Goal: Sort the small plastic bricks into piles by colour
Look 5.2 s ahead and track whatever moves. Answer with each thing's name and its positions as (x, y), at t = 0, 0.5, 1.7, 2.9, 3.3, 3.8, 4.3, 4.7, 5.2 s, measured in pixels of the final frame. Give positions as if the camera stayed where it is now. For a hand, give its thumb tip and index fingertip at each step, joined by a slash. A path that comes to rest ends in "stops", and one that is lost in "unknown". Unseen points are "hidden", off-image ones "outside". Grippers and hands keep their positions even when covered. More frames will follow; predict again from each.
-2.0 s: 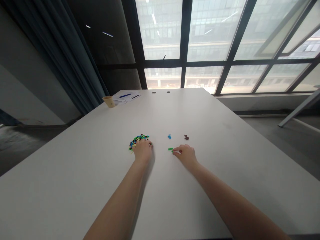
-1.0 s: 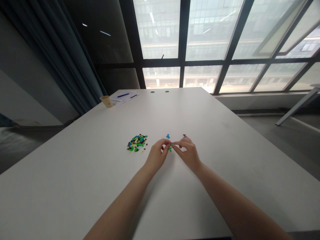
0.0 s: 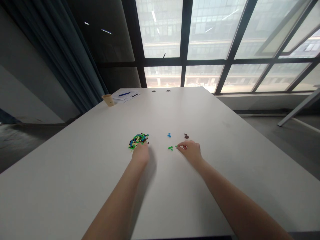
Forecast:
tiny translucent pink brick: hidden hidden (171, 146) (191, 148) stops
small brown brick: hidden hidden hidden hidden hidden (163, 142) (175, 146) (174, 145) (176, 144)
left hand: (144, 151)/(146, 150) (142, 148)/(146, 149) (172, 147)/(169, 141) (148, 145)/(148, 143) (146, 144)/(150, 145) (162, 144)/(164, 144) (175, 146)/(174, 143) stops
right hand: (177, 146)/(177, 147) (176, 148)/(176, 149) (172, 148)/(171, 146) (194, 147)/(193, 147) (193, 143)/(194, 143) (179, 147)/(179, 144) (177, 145)/(175, 144) (176, 146)/(175, 146) (180, 143)/(178, 143)

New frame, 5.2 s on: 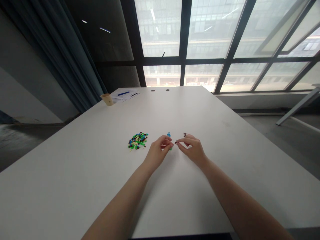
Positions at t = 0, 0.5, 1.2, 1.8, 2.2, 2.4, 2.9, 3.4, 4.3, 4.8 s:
small brown brick: (175, 143) (190, 136) (189, 135) hidden hidden hidden hidden hidden hidden hidden
small blue brick: hidden hidden hidden (169, 141) (174, 145) (174, 144) (171, 139) (171, 137) stops
left hand: (172, 145)/(171, 141) (138, 140)/(137, 138) (138, 140)/(139, 141) (169, 140)/(164, 137) (174, 143)/(170, 144) (174, 142)/(170, 144) (147, 139)/(150, 138) (147, 140)/(149, 141) (173, 144)/(171, 142) (173, 145)/(172, 143)
right hand: (179, 142)/(177, 142) (192, 137)/(191, 137) (191, 136)/(189, 137) (183, 140)/(179, 138) (176, 144)/(174, 143) (176, 144)/(174, 144) (174, 140)/(173, 140) (171, 137)/(172, 136) (179, 145)/(178, 142) (178, 145)/(178, 144)

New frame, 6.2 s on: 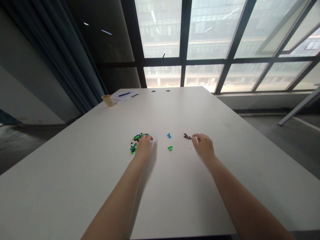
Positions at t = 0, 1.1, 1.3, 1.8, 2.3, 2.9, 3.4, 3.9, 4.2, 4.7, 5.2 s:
small blue brick: hidden hidden hidden hidden hidden hidden hidden (165, 147) (168, 150) (170, 152) (172, 136)
left hand: (147, 144)/(153, 141) (172, 144)/(169, 140) (172, 145)/(168, 140) (162, 140)/(164, 139) (136, 146)/(129, 146) (139, 146)/(140, 144) (139, 144)/(141, 145) (165, 149)/(164, 146) (168, 152)/(166, 151) (170, 153)/(168, 150) (144, 144)/(146, 141)
right hand: (194, 137)/(192, 138) (174, 151)/(174, 147) (176, 147)/(175, 147) (179, 146)/(178, 144) (175, 153)/(174, 155) (176, 148)/(177, 150) (176, 149)/(176, 151) (173, 151)/(172, 148) (173, 153)/(170, 150) (172, 153)/(171, 152) (174, 137)/(174, 137)

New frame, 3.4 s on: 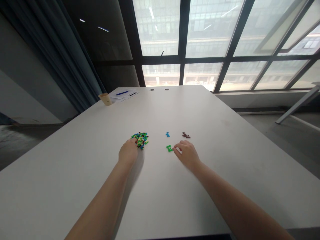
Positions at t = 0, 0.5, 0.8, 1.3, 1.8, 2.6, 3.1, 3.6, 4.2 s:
small blue brick: hidden (162, 147) (166, 150) (167, 151) (170, 135) stops
left hand: (136, 144)/(138, 145) (162, 148)/(161, 145) (165, 152)/(164, 150) (167, 153)/(165, 150) (141, 143)/(143, 140) (145, 145)/(145, 144) (144, 145)/(146, 145) (144, 147)/(145, 150) (164, 153)/(166, 152)
right hand: (174, 148)/(174, 151) (171, 150)/(169, 147) (170, 153)/(168, 150) (170, 153)/(168, 152) (172, 136)/(172, 136) (179, 144)/(177, 146) (180, 145)/(179, 146) (180, 146)/(177, 148) (169, 154)/(168, 150)

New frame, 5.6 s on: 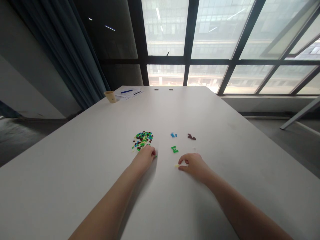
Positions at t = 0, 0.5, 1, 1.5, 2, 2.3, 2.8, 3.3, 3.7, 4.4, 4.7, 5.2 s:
thin green brick: (155, 157) (168, 157) (175, 158) (179, 155) (180, 150) (180, 150) (179, 150) (179, 150) (179, 150) hidden hidden hidden
small green brick: hidden hidden hidden hidden hidden hidden hidden hidden hidden (177, 153) (177, 153) (183, 151)
left hand: (152, 156)/(155, 158) (170, 158)/(167, 157) (176, 156)/(174, 159) (175, 154)/(173, 157) (147, 148)/(149, 146) (147, 149)/(151, 147) (149, 148)/(152, 149) (152, 147)/(154, 150) (168, 146)/(167, 147) (176, 156)/(174, 152) (179, 157)/(174, 155) (154, 148)/(157, 146)
right hand: (180, 166)/(179, 165) (178, 158)/(177, 157) (176, 158)/(175, 158) (181, 154)/(179, 155) (182, 150)/(181, 152) (181, 151)/(180, 152) (184, 150)/(180, 150) (186, 149)/(182, 149) (185, 149)/(181, 149) (179, 155)/(177, 154) (178, 155)/(177, 155) (185, 151)/(184, 152)

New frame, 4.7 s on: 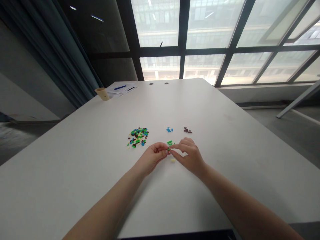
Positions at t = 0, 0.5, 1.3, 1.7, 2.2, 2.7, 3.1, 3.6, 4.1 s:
small green brick: (170, 149) (178, 145) (174, 146) stops
tiny translucent pink brick: hidden hidden hidden hidden (170, 152) (171, 151) (171, 152) (193, 134) (193, 140)
left hand: (171, 152)/(167, 150) (148, 144)/(151, 142) (146, 144)/(148, 147) (149, 144)/(152, 147) (171, 150)/(171, 151) (172, 150)/(171, 152) (172, 151)/(172, 154) (159, 144)/(159, 145) (144, 146)/(147, 144)
right hand: (171, 150)/(170, 150) (180, 145)/(179, 146) (183, 141)/(182, 143) (183, 142)/(181, 144) (179, 140)/(176, 143) (175, 151)/(172, 150) (173, 153)/(170, 152) (195, 134)/(194, 134) (196, 142)/(194, 140)

